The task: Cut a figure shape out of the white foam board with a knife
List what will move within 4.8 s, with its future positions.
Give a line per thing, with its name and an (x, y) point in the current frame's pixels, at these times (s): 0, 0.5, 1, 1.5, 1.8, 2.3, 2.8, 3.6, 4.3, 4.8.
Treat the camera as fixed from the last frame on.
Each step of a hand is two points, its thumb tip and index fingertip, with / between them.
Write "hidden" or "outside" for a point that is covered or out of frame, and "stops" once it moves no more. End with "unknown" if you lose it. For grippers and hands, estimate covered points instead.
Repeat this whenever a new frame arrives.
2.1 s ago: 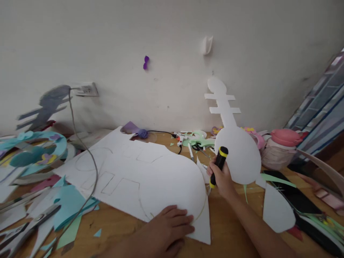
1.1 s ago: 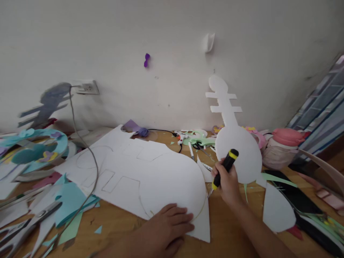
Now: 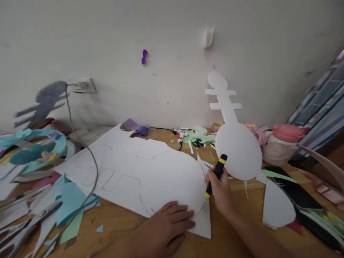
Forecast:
black and yellow utility knife: (216, 176) (219, 176) (217, 175) (217, 175) (213, 176) (217, 174) (217, 173) (218, 171) (213, 168) (219, 168)

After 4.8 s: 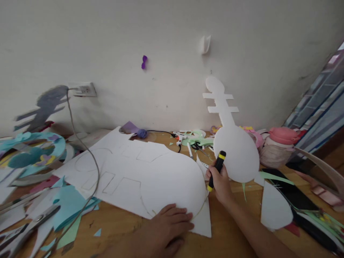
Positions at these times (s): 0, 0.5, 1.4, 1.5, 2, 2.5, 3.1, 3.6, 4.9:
black and yellow utility knife: (217, 170) (210, 170) (216, 168) (215, 170) (217, 168) (214, 179) (202, 194) (201, 195) (201, 199)
left hand: (179, 245)/(199, 231) (179, 244)/(198, 230) (179, 244)/(198, 231) (179, 245)/(197, 230) (179, 244)/(197, 231) (174, 228)/(187, 214) (166, 223)/(181, 211) (170, 221)/(182, 210) (177, 225)/(184, 212)
right hand: (208, 165)/(214, 165) (202, 168)/(208, 166) (206, 164)/(212, 164) (205, 166)/(211, 165) (209, 164)/(214, 164) (207, 174)/(214, 172) (190, 192)/(195, 193) (187, 196)/(192, 197) (185, 202)/(192, 200)

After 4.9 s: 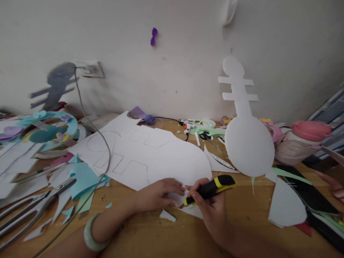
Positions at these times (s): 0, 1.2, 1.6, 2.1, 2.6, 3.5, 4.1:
black and yellow utility knife: (210, 189) hidden (210, 197) (211, 194) (212, 191) (208, 189) (212, 189)

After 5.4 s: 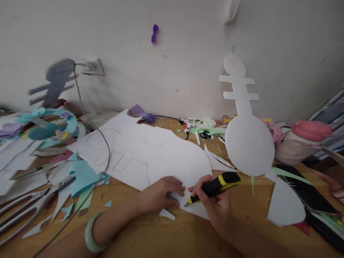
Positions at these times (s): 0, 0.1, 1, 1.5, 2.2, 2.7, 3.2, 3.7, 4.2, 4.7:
black and yellow utility knife: (214, 187) (212, 187) (213, 187) (212, 185) (214, 183) (221, 182) (216, 183) (218, 178) (216, 181) (216, 180)
right hand: (198, 188)/(206, 188) (196, 188)/(201, 188) (196, 189)/(200, 189) (195, 188)/(198, 188) (200, 186)/(204, 185) (204, 182)/(213, 182) (199, 185)/(206, 185) (206, 176)/(215, 176) (202, 180)/(210, 180) (202, 180)/(210, 179)

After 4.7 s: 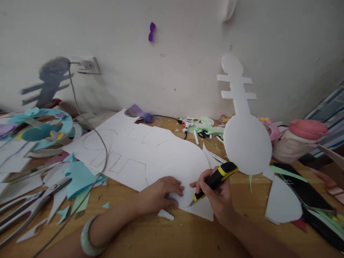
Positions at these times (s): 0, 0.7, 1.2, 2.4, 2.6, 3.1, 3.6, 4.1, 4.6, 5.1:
black and yellow utility knife: (215, 180) (217, 178) (216, 179) (217, 177) (217, 176) (214, 183) (218, 176) (217, 176) (214, 178) (219, 173)
right hand: (200, 179)/(209, 179) (204, 178)/(213, 177) (200, 181)/(208, 181) (202, 178)/(210, 177) (203, 177)/(212, 175) (197, 183)/(204, 184) (203, 176)/(208, 178) (202, 176)/(208, 178) (199, 181)/(205, 180) (208, 172)/(216, 171)

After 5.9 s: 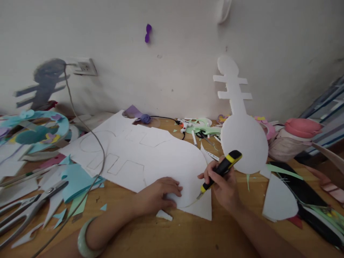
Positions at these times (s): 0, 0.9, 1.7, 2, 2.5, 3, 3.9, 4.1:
black and yellow utility knife: (221, 170) (223, 169) (218, 171) (215, 174) (220, 170) (218, 171) (220, 169) (218, 170)
right hand: (208, 171)/(217, 169) (207, 173)/(216, 171) (204, 173)/(212, 171) (200, 177)/(208, 176) (208, 171)/(216, 168) (203, 175)/(211, 174) (209, 171)/(216, 168) (204, 173)/(212, 170)

